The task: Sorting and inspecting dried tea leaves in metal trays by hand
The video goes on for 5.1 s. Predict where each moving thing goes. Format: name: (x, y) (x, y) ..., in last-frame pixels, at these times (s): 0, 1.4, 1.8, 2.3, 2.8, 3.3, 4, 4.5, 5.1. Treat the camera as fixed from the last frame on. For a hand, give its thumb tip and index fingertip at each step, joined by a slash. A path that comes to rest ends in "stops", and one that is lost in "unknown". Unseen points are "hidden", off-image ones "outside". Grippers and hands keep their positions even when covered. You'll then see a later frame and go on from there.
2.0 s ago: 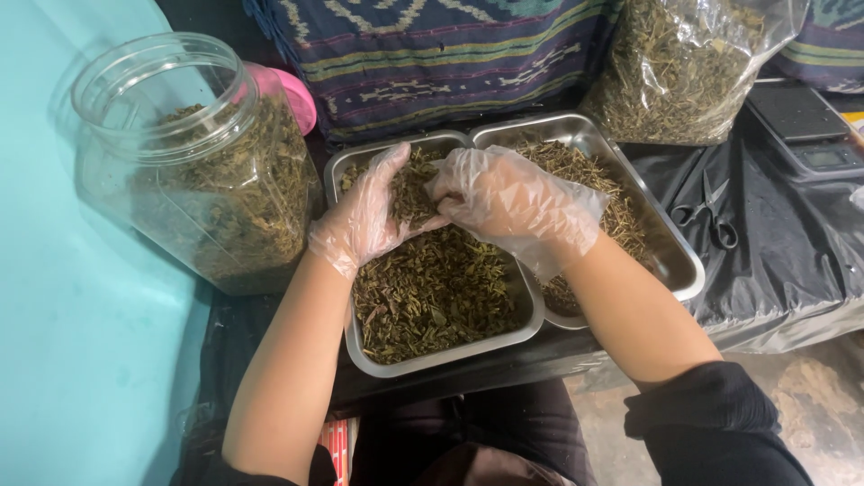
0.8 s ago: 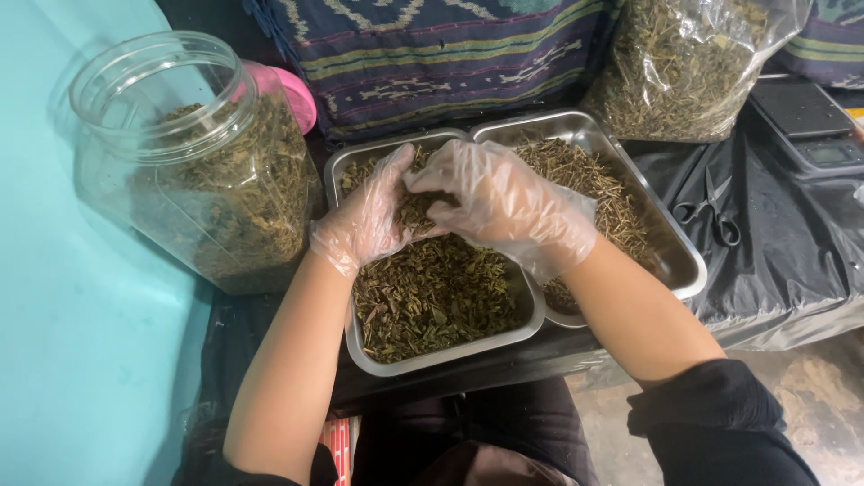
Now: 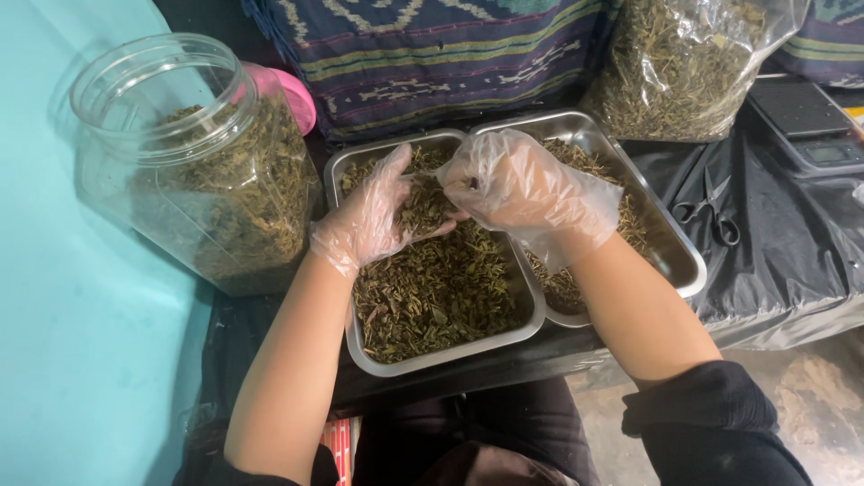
left hand: (409, 139)/(453, 175) (421, 154)/(444, 167) (422, 156)/(434, 170) (428, 157)/(445, 166) (432, 170)/(444, 168) (419, 147)/(442, 168) (427, 179)/(433, 167) (412, 172)/(426, 171) (417, 135)/(418, 155)
right hand: (450, 184)/(458, 192) (441, 195)/(438, 188) (445, 182)/(430, 186) (493, 170)/(473, 176) (421, 218)/(421, 202) (442, 188)/(422, 186) (475, 179)/(453, 186) (459, 175)/(442, 169) (450, 214)/(434, 214)

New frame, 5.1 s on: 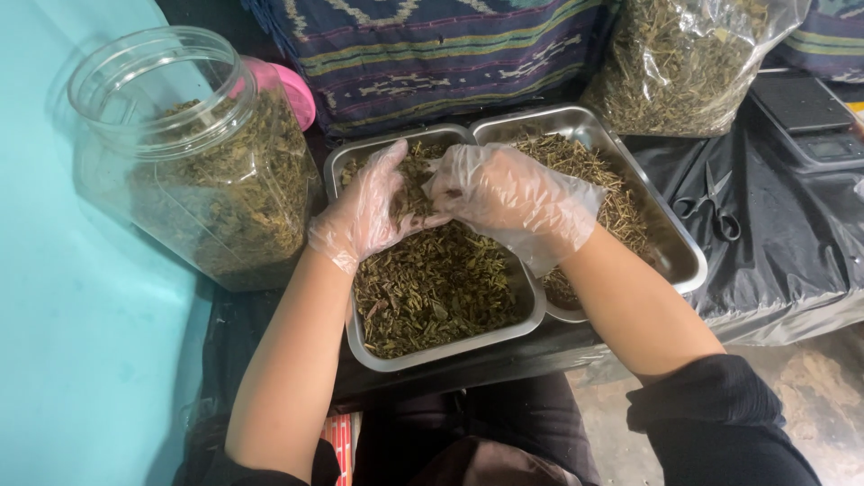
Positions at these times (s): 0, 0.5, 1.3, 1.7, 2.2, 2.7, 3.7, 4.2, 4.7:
left hand: (417, 129)/(418, 150) (415, 121)/(433, 175) (401, 112)/(452, 166) (411, 118)/(462, 169) (400, 148)/(416, 163) (404, 148)/(441, 165) (395, 148)/(439, 178) (408, 136)/(451, 168) (397, 140)/(448, 176)
right hand: (451, 209)/(435, 209) (423, 202)/(427, 198) (446, 166)/(432, 174) (446, 172)/(446, 184) (475, 142)/(463, 157) (437, 169)/(432, 166) (456, 179)/(425, 178) (447, 180)/(425, 179) (441, 192)/(434, 192)

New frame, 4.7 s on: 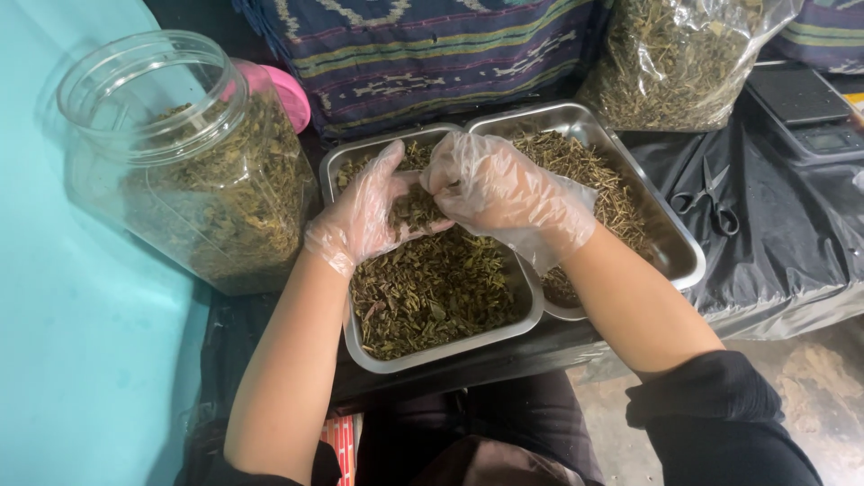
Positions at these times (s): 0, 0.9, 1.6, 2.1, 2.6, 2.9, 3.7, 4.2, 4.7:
left hand: (393, 140)/(445, 175) (403, 134)/(450, 168) (391, 133)/(447, 160) (406, 130)/(448, 163) (418, 136)/(455, 169) (431, 169)/(438, 174) (406, 145)/(428, 159) (405, 134)/(445, 166) (408, 135)/(443, 165)
right hand: (437, 192)/(431, 192) (445, 182)/(436, 187) (492, 169)/(503, 177) (439, 168)/(434, 171) (427, 201)/(424, 195) (444, 174)/(438, 177) (448, 191)/(442, 193) (434, 197)/(430, 198) (476, 141)/(472, 150)

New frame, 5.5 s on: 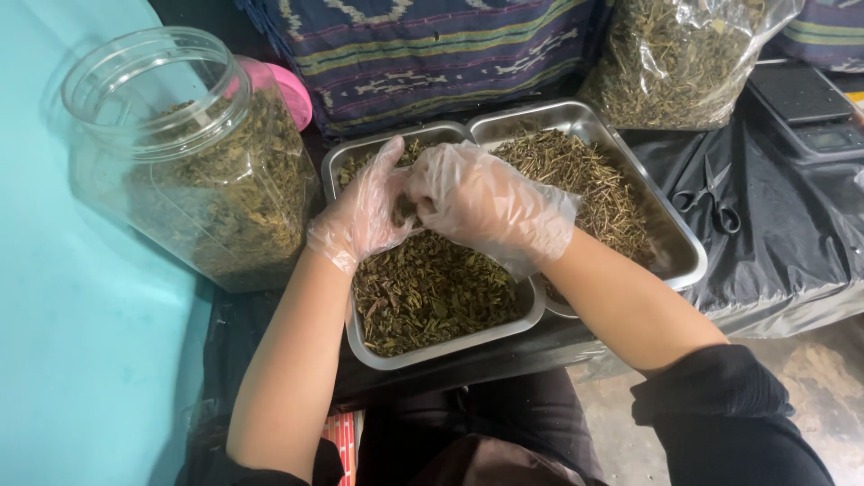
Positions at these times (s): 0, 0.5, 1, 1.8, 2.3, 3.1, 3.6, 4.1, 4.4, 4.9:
handful of dried tea leaves: (404, 209) (420, 198) (415, 188) (407, 197) (417, 194) (410, 181) (411, 187) (415, 195) stops
left hand: (399, 126)/(439, 170) (416, 127)/(443, 166) (410, 153)/(442, 153) (420, 137)/(439, 154) (430, 130)/(451, 158) (386, 132)/(432, 146) (414, 152)/(429, 151) (431, 130)/(435, 150) (406, 146)/(449, 159) (404, 148)/(448, 165)
right hand: (421, 201)/(425, 210) (446, 171)/(425, 171) (486, 152)/(469, 163) (421, 200)/(425, 188) (428, 160)/(426, 156) (488, 150)/(488, 132) (449, 166)/(440, 176) (480, 175)/(458, 176) (484, 163)/(480, 166) (470, 178)/(488, 182)

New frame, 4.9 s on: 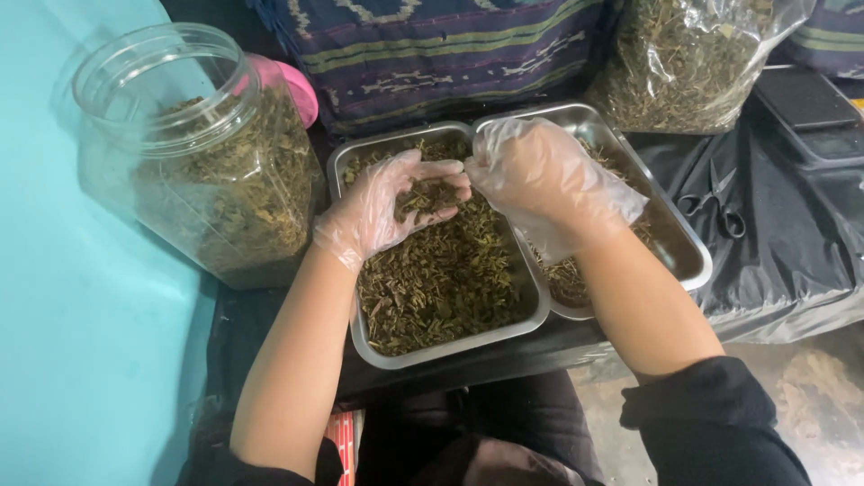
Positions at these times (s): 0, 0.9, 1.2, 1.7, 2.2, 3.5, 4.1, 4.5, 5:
handful of dried tea leaves: (425, 197) (420, 200) (424, 199) (426, 202) (427, 201) (404, 189) stops
left hand: (415, 147)/(458, 165) (427, 138)/(446, 159) (440, 142)/(447, 154) (439, 140)/(459, 157) (430, 140)/(458, 162) (416, 166)/(435, 147) (396, 142)/(432, 143) stops
right hand: (481, 179)/(497, 184) (444, 177)/(434, 181) (447, 185)/(429, 186) (443, 172)/(434, 174) (455, 162)/(443, 167) (512, 185)/(505, 190) (462, 203)/(480, 201) (463, 183)/(482, 173) (495, 170)/(541, 172)

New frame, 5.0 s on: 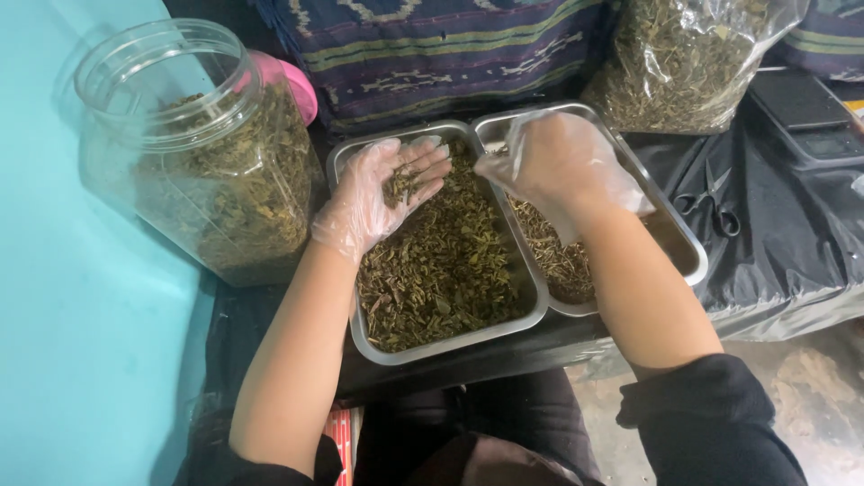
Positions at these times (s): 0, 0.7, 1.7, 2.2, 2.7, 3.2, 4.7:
left hand: (395, 140)/(432, 142) (397, 143)/(426, 139) (392, 136)/(435, 138) (392, 136)/(424, 145) (422, 106)/(422, 151) outside unknown
right hand: (491, 166)/(537, 169) (449, 206)/(445, 198) (446, 225)/(456, 218) (434, 239)/(470, 227) (434, 241)/(464, 226) (435, 240)/(465, 229) (439, 231)/(462, 235)

